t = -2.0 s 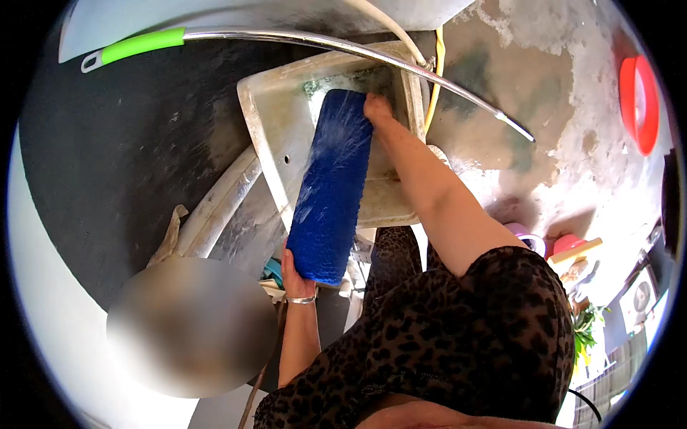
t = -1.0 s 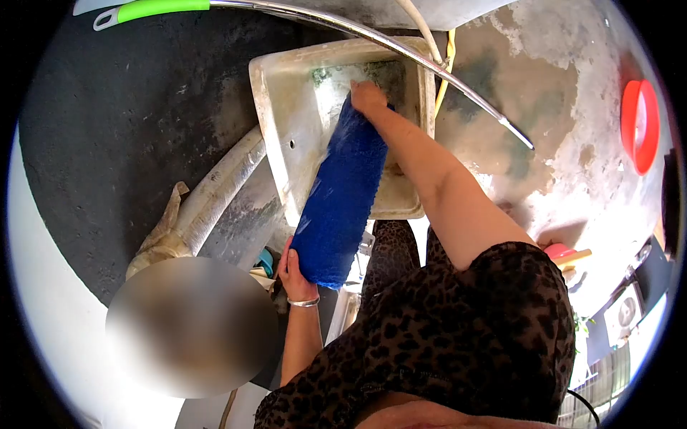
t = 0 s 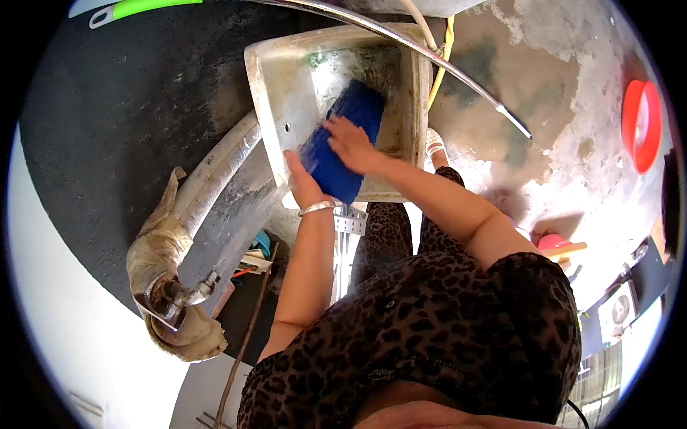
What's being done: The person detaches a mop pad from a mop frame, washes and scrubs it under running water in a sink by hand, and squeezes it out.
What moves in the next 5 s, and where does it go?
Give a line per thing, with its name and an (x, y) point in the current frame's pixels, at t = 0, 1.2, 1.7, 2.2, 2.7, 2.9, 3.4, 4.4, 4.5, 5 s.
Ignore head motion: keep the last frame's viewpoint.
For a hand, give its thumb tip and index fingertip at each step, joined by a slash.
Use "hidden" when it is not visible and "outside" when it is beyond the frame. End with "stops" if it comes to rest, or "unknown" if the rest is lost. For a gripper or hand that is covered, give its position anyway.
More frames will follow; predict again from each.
flat mop with blue pad: (345, 139) (349, 126) (346, 140) (342, 141) (347, 132) (350, 134) (341, 147) (334, 143) (328, 145) (327, 146)
left hand: (285, 151)/(306, 144) (297, 143)/(310, 133) (306, 160)/(303, 143) (292, 150)/(306, 143) (277, 161)/(295, 144) (303, 151)/(312, 142) (306, 154)/(312, 149) (285, 165)/(293, 155) (280, 166)/(287, 154) (277, 168)/(285, 158)
right hand: (329, 143)/(326, 124) (326, 172)/(324, 148) (336, 126)/(334, 116) (359, 111)/(360, 99) (306, 180)/(293, 164) (313, 143)/(306, 134) (344, 92)/(342, 86) (354, 97)/(359, 90) (361, 93)/(369, 84) (370, 94)/(371, 90)

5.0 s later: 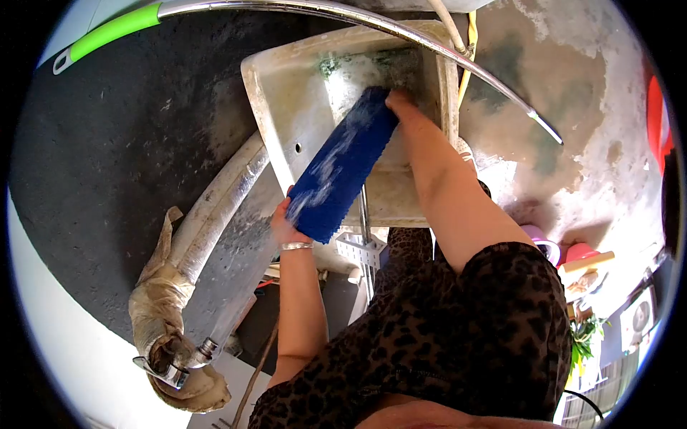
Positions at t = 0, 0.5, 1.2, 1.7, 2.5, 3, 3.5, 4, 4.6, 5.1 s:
flat mop with blue pad: (343, 167) (336, 193) (324, 168) (342, 195) (335, 186) (355, 170) (345, 171) (317, 170) (326, 168) (328, 170)
left hand: (286, 199)/(295, 186) (284, 247)/(295, 229) (288, 237)/(295, 219) (293, 265)/(300, 242) (293, 237)/(302, 218) (302, 197)/(316, 176) (297, 202)/(311, 187) (278, 194)/(293, 175) (277, 173)/(291, 161) (265, 170)/(280, 145)
right hand: (391, 104)/(391, 98) (357, 125)/(364, 103) (292, 244)/(288, 235) (338, 82)/(347, 80) (323, 205)/(319, 179) (307, 218)/(303, 194) (315, 241)/(309, 214) (305, 188)/(308, 180) (290, 183)/(280, 174) (153, 377)/(123, 364)

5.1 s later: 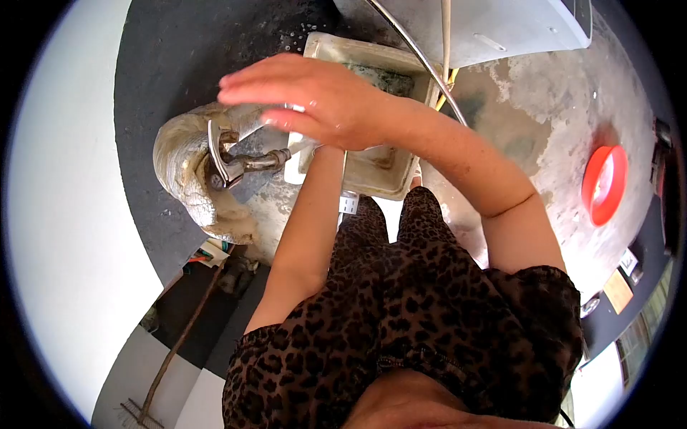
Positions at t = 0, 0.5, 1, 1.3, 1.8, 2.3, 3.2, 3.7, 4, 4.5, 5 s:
flat mop with blue pad: (352, 117) (354, 118) (356, 119) (369, 119) (360, 128) (360, 136) (348, 191) (353, 195) (352, 191) (360, 182) (360, 179)
chrome faucet lever: (217, 153) (233, 179) (238, 186) stops
left hand: (327, 93)/(337, 86) (334, 121)/(339, 114) (330, 133)/(332, 126) (334, 147)/(340, 143) (326, 154)/(332, 152) (342, 167)/(342, 167) (326, 225)/(322, 215) (299, 248)/(290, 238) (361, 128)/(346, 114) (365, 102)/(359, 113) (373, 107)/(349, 97)
right hand: (269, 119)/(233, 95) (254, 188)/(245, 157) (341, 140)/(329, 122) (341, 156)/(334, 138) (341, 140)/(335, 128) (344, 140)/(340, 128) (369, 129)/(374, 125) (376, 112)/(384, 120) stops

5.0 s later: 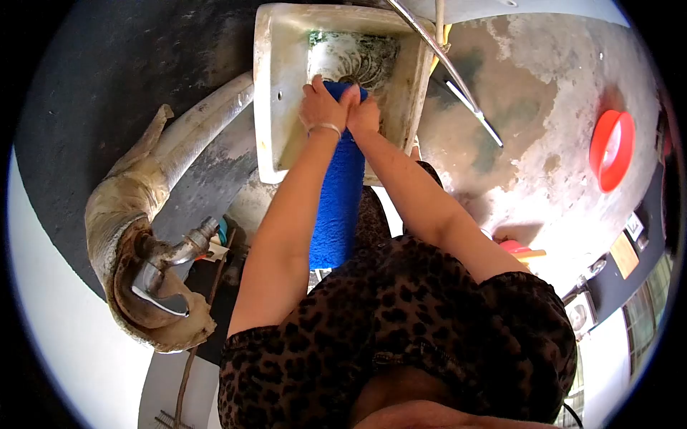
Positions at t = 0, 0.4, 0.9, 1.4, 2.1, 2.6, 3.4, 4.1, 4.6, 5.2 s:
flat mop with blue pad: (343, 177) (342, 180) (339, 173) (344, 170) (346, 161) (346, 155) (343, 165) (347, 160) (348, 156) (337, 163)
left hand: (348, 87)/(316, 78) (319, 88)/(306, 98) (329, 117)/(308, 128) (331, 101)/(319, 118) (340, 134)/(319, 150) (320, 118)/(310, 138) (331, 146)/(306, 152) (349, 165)/(307, 154) (326, 152)/(315, 161) (340, 178)/(301, 174)
right hand: (352, 88)/(362, 102) (352, 89)/(360, 104) (353, 96)/(366, 109) (368, 95)/(362, 116) (346, 109)/(355, 125) (363, 97)/(352, 116) (359, 128)/(359, 147) (357, 142)/(366, 158) (368, 135)/(367, 150) (345, 163)/(365, 172)

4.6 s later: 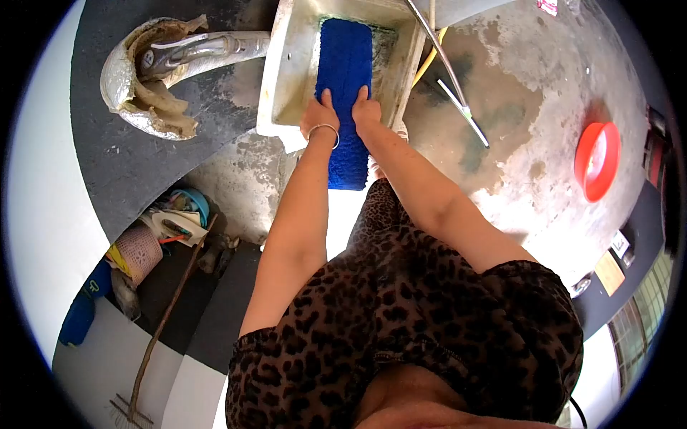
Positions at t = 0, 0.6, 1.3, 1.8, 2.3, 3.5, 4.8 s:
flat mop with blue pad: (346, 103) (336, 100) (336, 109) (333, 126) (327, 133) (338, 153) (343, 152)
left hand: (327, 90)/(315, 105) (337, 111)/(302, 107) (322, 103)/(306, 110) (319, 130)/(304, 138) (302, 132)/(295, 143) (317, 157)/(305, 164) (322, 166)/(307, 173)
right hand: (365, 86)/(363, 106) (344, 99)/(360, 119) (343, 124)/(360, 133) (341, 134)/(335, 148) (344, 133)/(339, 149) (337, 111)/(338, 100) (338, 87)/(349, 84)

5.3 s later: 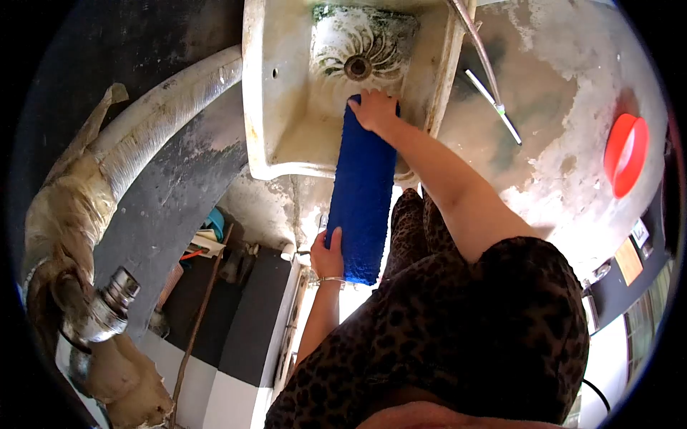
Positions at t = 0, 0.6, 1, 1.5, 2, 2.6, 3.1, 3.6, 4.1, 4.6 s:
flat mop with blue pad: (363, 189) (367, 188) (364, 190) (366, 188) (368, 193) (347, 190) stops
left hand: (339, 230)/(331, 231) (343, 231)/(337, 233) (344, 231)/(332, 232) (346, 233)/(339, 234) (348, 232)/(343, 235) (336, 234)/(328, 232) (330, 231)/(318, 232) stops
right hand: (356, 103)/(369, 94) (366, 91)/(375, 103) (347, 95)/(360, 103) (363, 91)/(376, 96) (360, 145)/(371, 118) (344, 194)/(359, 164) (356, 99)/(369, 96) (365, 96)/(364, 99) (316, 222)/(303, 204) (320, 163)/(314, 144)

